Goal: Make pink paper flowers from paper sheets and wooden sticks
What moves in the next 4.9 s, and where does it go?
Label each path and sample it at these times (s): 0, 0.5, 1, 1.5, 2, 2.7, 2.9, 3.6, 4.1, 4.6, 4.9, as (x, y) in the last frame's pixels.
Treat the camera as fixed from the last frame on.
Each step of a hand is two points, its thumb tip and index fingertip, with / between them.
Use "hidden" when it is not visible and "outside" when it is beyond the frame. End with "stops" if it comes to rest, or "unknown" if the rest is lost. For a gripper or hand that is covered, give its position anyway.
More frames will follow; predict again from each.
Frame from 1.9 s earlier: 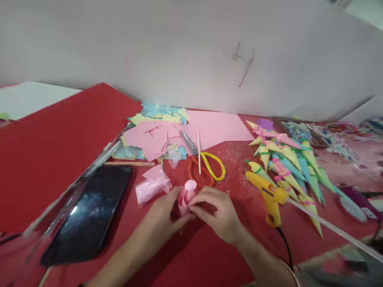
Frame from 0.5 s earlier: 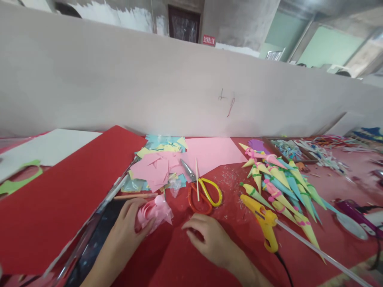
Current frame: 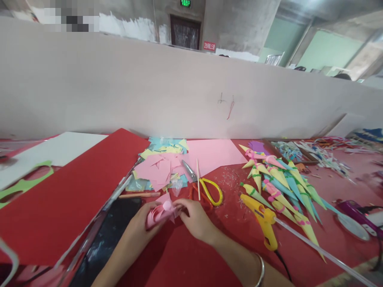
pink paper cone flower: (157, 214) (162, 218) (168, 222) (161, 214) (173, 204) (177, 210) (179, 209) (184, 216) (184, 217) stops
plastic bag of pink clay: (171, 213) (172, 219) (178, 222) (172, 222) stops
left hand: (164, 217)/(162, 210) (172, 222)/(166, 217) (173, 226)/(170, 219) (174, 216)/(166, 203) (178, 201)/(174, 219) (175, 203)/(179, 231) (179, 205)/(182, 226) (182, 209)/(186, 234) (186, 210)/(189, 231) (184, 213)/(188, 242) (184, 216)/(187, 243)
right hand: (180, 214)/(167, 207) (177, 223)/(173, 218) (188, 215)/(183, 218) (197, 202)/(192, 203) (202, 199)/(196, 196) (194, 210)/(191, 208) (196, 211)/(191, 210) (190, 218)/(186, 216) (191, 218)/(185, 215) (191, 218)/(185, 217) (190, 220)/(186, 220)

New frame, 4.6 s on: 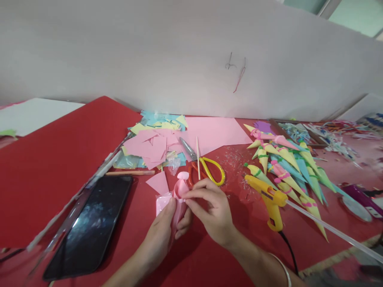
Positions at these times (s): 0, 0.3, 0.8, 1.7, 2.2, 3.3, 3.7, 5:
pink paper cone flower: (179, 200) (180, 201) (181, 200) (154, 182) (156, 183) (158, 190) (157, 191) (179, 198)
plastic bag of pink clay: (164, 204) (164, 204) (164, 204) (172, 202) (173, 203) (162, 204) stops
left hand: (179, 194)/(183, 225) (179, 198)/(182, 226) (180, 198)/(182, 225) (159, 181)/(157, 206) (162, 181)/(160, 204) (171, 189)/(165, 200) (169, 190)/(171, 206) (190, 206)/(190, 204)
right hand: (187, 200)/(180, 198) (187, 202)/(181, 202) (188, 201)/(184, 201) (186, 204)/(181, 199) (185, 203)/(183, 207) (193, 187)/(193, 186) (193, 187)/(191, 192) (191, 197)/(184, 195)

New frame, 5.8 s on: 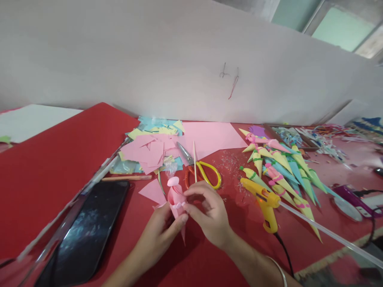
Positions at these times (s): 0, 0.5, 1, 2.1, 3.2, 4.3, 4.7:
pink paper cone flower: (177, 205) (177, 206) (177, 207) (160, 193) (167, 195) (170, 197) (173, 198)
plastic bag of pink clay: (158, 210) (158, 210) (158, 210) (175, 210) (184, 206) stops
left hand: (185, 213)/(187, 213) (186, 213)/(187, 214) (186, 215)/(189, 212) (172, 193)/(167, 208) (178, 197)/(175, 208) (180, 204)/(181, 208) (183, 204)/(185, 207)
right hand: (185, 206)/(183, 198) (185, 206)/(183, 197) (184, 209)/(182, 200) (188, 211)/(180, 205) (200, 187)/(192, 183) (198, 186)/(194, 187) (194, 192)/(192, 192)

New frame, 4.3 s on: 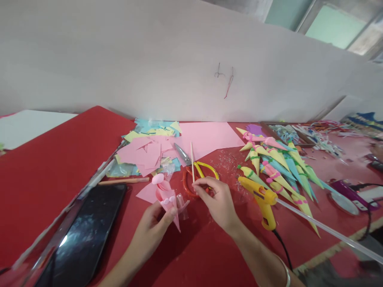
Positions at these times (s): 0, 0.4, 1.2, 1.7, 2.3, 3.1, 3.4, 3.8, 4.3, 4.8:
pink paper cone flower: (168, 199) (171, 199) (171, 199) (172, 199) (171, 200) (176, 203) (175, 203) (177, 205) (176, 206) (174, 207)
left hand: (177, 205)/(179, 209) (180, 205)/(183, 208) (179, 202)/(183, 209) (179, 203)/(180, 214) (181, 203)/(183, 212) (184, 210)/(186, 224) (183, 210)/(185, 222) (185, 211)/(186, 225) (187, 212)/(187, 226) (188, 215)/(185, 224)
right hand: (195, 187)/(192, 188) (191, 193)/(189, 193) (192, 192)/(196, 195) (194, 187)/(195, 188) (191, 191)/(189, 190) (184, 203)/(179, 201) (186, 201)/(179, 199) (186, 202)/(183, 197) (183, 205)/(181, 199) (181, 208)/(178, 201)

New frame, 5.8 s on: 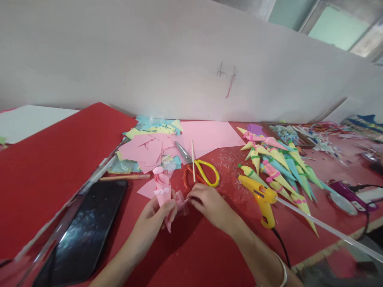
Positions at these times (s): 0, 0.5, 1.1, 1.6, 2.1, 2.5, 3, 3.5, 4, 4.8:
right hand: (190, 201)/(185, 204) (189, 205)/(183, 205) (194, 189)/(190, 191) (194, 185)/(194, 185) (192, 187)/(191, 188) (192, 186)/(190, 184) (198, 180)/(193, 179) (198, 179)/(193, 180) (193, 185)/(197, 188) (197, 179)/(192, 186)

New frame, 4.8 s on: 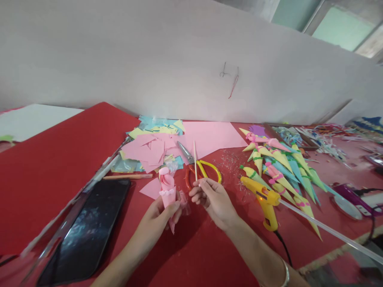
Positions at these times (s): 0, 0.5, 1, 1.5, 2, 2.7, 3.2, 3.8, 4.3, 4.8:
pink paper cone flower: (168, 195) (168, 194) (175, 201) (183, 204) (180, 202) (181, 202) (180, 202) (180, 205) (180, 204) (167, 192)
left hand: (181, 200)/(175, 216) (181, 200)/(175, 219) (190, 210)/(185, 218) (193, 217)/(190, 215) (193, 212)/(189, 220) (193, 213)/(187, 219) (193, 214)/(187, 223) (193, 215)/(188, 227) (193, 214)/(187, 226) (181, 195)/(179, 200)
right hand: (199, 180)/(195, 186) (201, 179)/(198, 189) (195, 187)/(195, 184) (195, 187)/(192, 183) (188, 200)/(182, 195) (187, 201)/(183, 194) (186, 203)/(183, 198) (187, 202)/(182, 201) (187, 203)/(182, 201) (196, 203)/(188, 204)

